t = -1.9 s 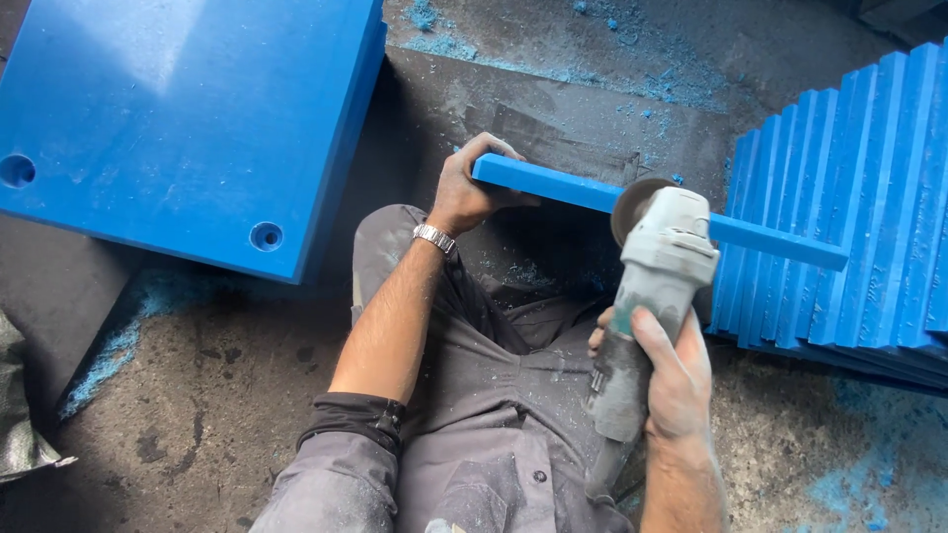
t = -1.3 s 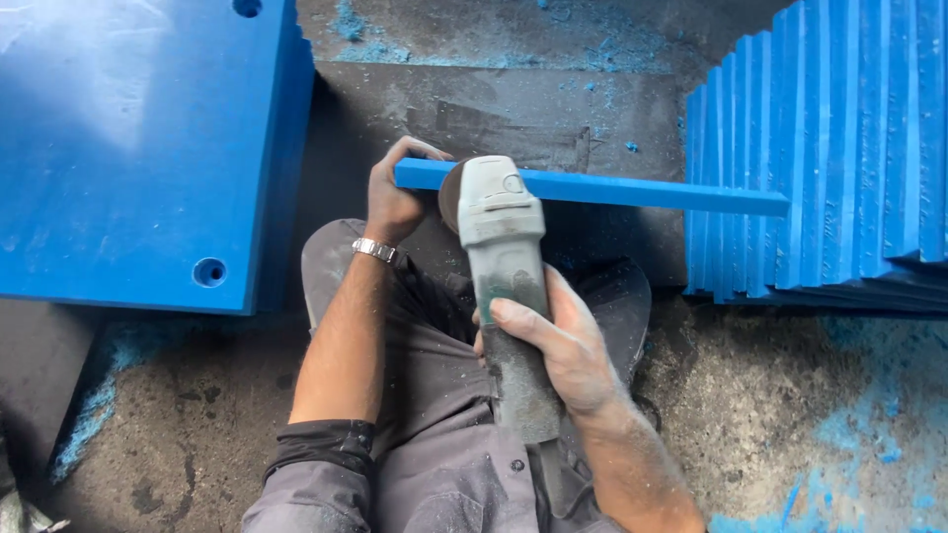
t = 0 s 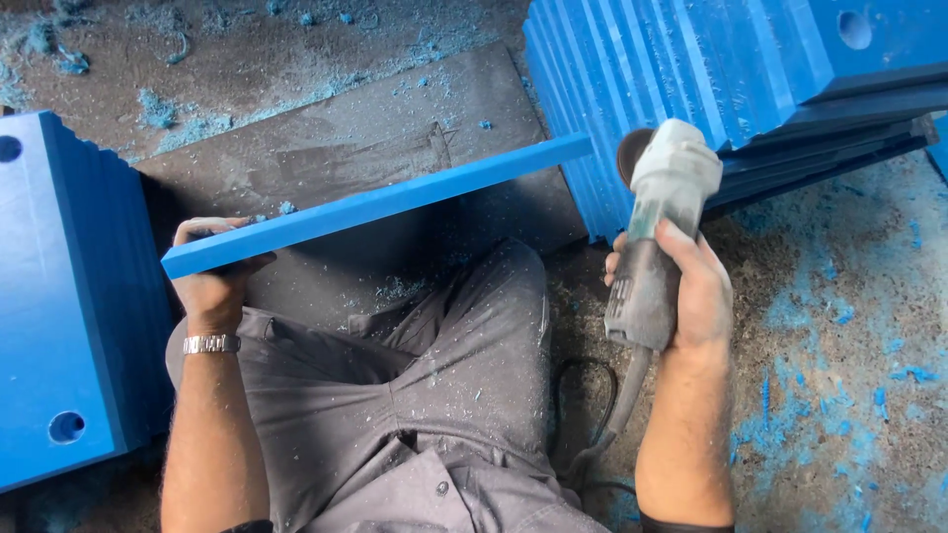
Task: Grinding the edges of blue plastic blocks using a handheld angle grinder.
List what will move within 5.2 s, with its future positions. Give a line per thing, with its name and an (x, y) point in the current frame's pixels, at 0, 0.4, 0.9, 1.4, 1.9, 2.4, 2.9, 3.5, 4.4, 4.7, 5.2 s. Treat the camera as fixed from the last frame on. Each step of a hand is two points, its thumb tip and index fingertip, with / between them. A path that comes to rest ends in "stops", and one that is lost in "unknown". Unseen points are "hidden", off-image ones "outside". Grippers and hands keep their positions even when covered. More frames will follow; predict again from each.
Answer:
grey angle grinder: (659, 230) (632, 325) (638, 365) (663, 356) (636, 326) (638, 254) (635, 240) (624, 236) (511, 267) (551, 264) (595, 260)
blue plastic block with corner holes: (382, 204) (373, 180) (362, 197) (440, 99) (389, 162) (373, 177) (381, 186) (380, 185) (376, 186) (367, 188) (388, 193)
left hand: (277, 254)/(233, 231) (348, 203)/(301, 153) (535, 147)/(541, 118) (378, 26)/(367, 13) (284, 199)/(229, 171) (288, 212)/(225, 187) (292, 220)/(230, 193) (295, 225)/(228, 198) (293, 222)/(227, 199) (295, 223)/(223, 199) (312, 235)/(238, 213)
right hand: (666, 224)/(642, 223) (641, 328)/(617, 316) (643, 361)/(623, 355) (663, 365)/(643, 350) (628, 362)/(609, 326) (620, 281)/(623, 245) (615, 267)/(622, 224) (599, 262)/(605, 229) (490, 308)/(505, 264) (533, 295)/(543, 255) (595, 274)/(581, 246)

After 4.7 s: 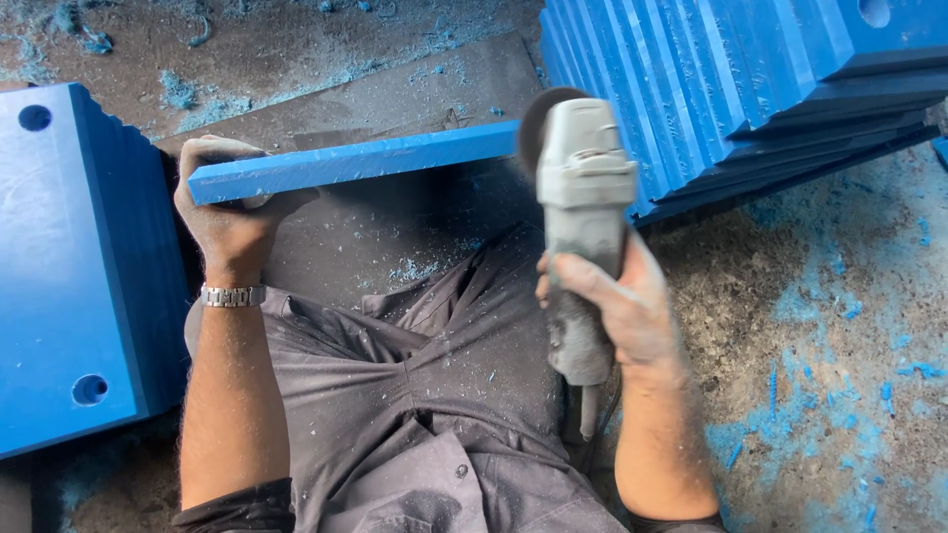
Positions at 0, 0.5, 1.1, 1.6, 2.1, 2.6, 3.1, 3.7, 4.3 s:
grey angle grinder: (582, 230) (627, 227) (350, 283) (500, 258) (517, 258) (312, 289) (307, 296) (310, 298) (318, 326)
blue plastic block with corner holes: (393, 157) (415, 160) (418, 161) (424, 165) (419, 162) (419, 165) (415, 165) (417, 165) (425, 167)
left hand: (320, 190)/(251, 162) (338, 202)/(266, 176) (316, 199)/(267, 180) (327, 208)/(274, 181) (327, 206)/(271, 181) (313, 201)/(264, 183) (314, 207)/(268, 186) (315, 207)/(269, 186) (327, 216)/(281, 189)
right hand: (565, 260)/(572, 222) (627, 239)/(611, 214) (348, 328)/(365, 272) (481, 282)/(485, 251) (497, 282)/(503, 247) (306, 336)/(328, 281) (298, 339)/(322, 289) (306, 342)/(327, 291) (319, 359)/(326, 311)

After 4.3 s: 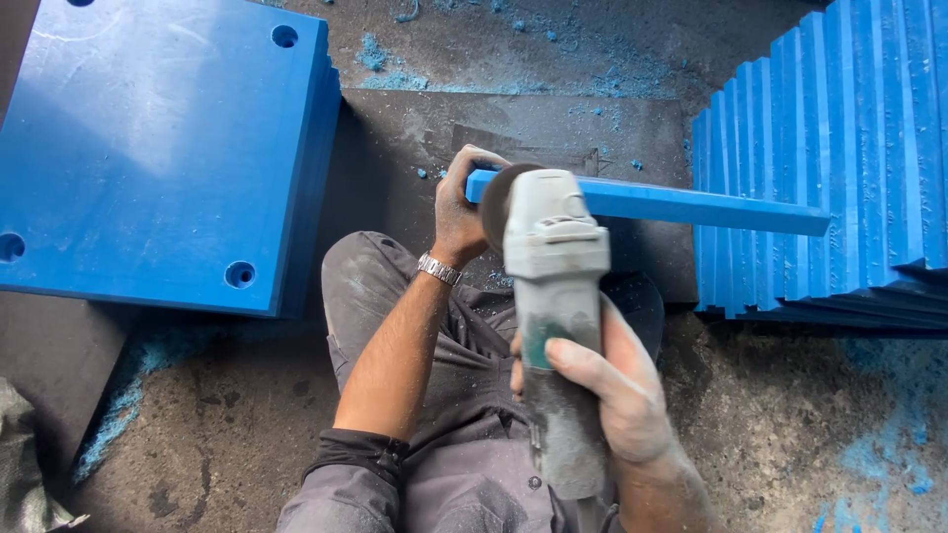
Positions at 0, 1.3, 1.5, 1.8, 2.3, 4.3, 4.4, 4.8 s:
grey angle grinder: (555, 311) (752, 379) (834, 397) (719, 401) (546, 371) (752, 447) (750, 443) (747, 439)
blue plastic block with corner holes: (649, 203) (620, 214) (621, 219) (607, 214) (590, 215) hidden hidden hidden
left hand: (531, 206)/(505, 167) (519, 218)/(506, 192) (529, 238)/(504, 201) (520, 256)/(492, 217) (517, 270)/(491, 232) unknown
right hand: (568, 343)/(549, 298) (786, 399)/(739, 363) (860, 411)/(815, 376) (756, 431)/(696, 386) (562, 401)/(535, 372) (714, 456)/(776, 460) (713, 455)/(775, 458) (707, 444)/(763, 445)

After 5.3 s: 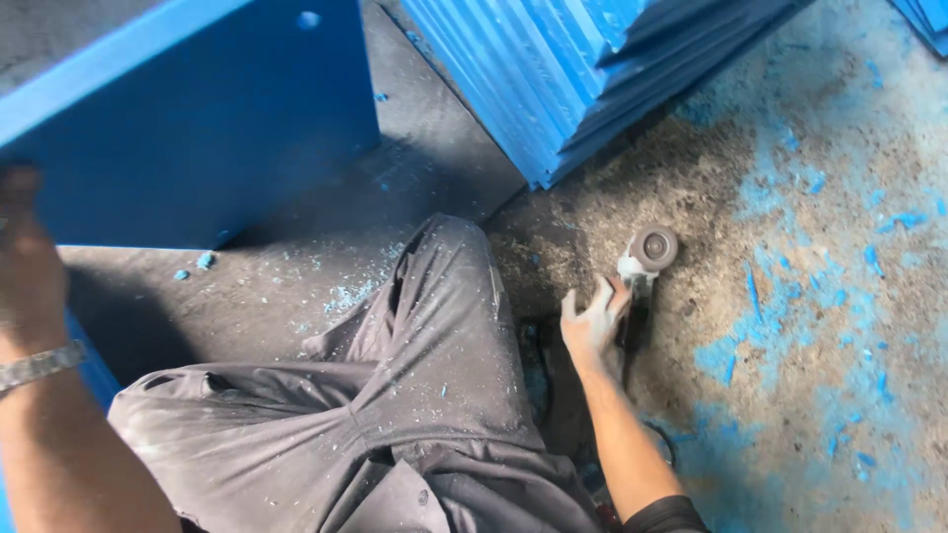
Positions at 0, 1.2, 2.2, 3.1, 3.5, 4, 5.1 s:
blue plastic block with corner holes: (200, 133) (326, 261) outside outside outside outside outside
left hand: (40, 210)/(39, 198) (237, 400)/(243, 381) outside outside outside outside (365, 249)/(368, 244)
right hand: (573, 290)/(602, 273) (416, 210)/(400, 218) (12, 456)/outside outside outside (301, 305)/(302, 280) (525, 171)/(559, 141)

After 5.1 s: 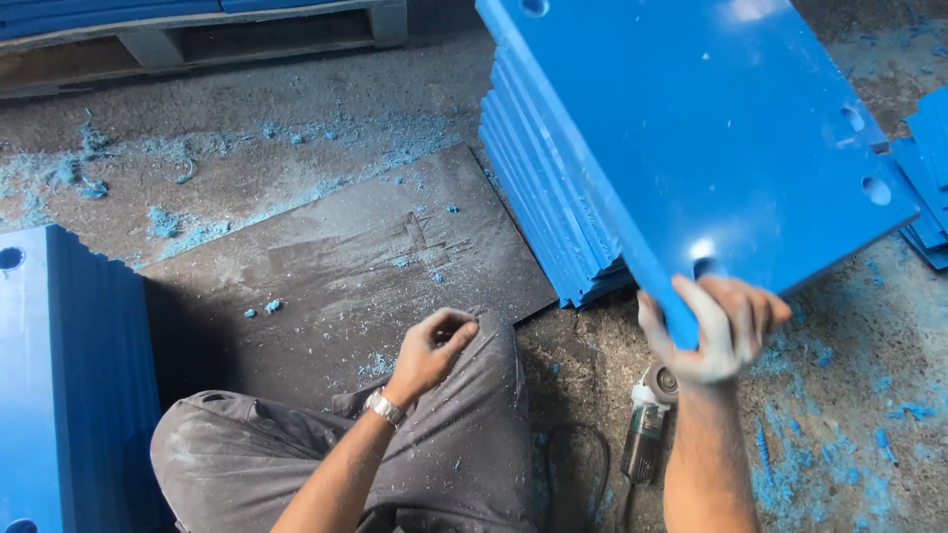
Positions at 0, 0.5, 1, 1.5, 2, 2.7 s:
blue plastic block with corner holes: (704, 141) (669, 285) (448, 337) (379, 301) (367, 294) (367, 274)
left hand: (473, 329)/(472, 324) (362, 126)/(426, 132) (108, 333)/(148, 324) (151, 347)/(186, 344) (412, 300)/(379, 261) (396, 284)/(364, 261)

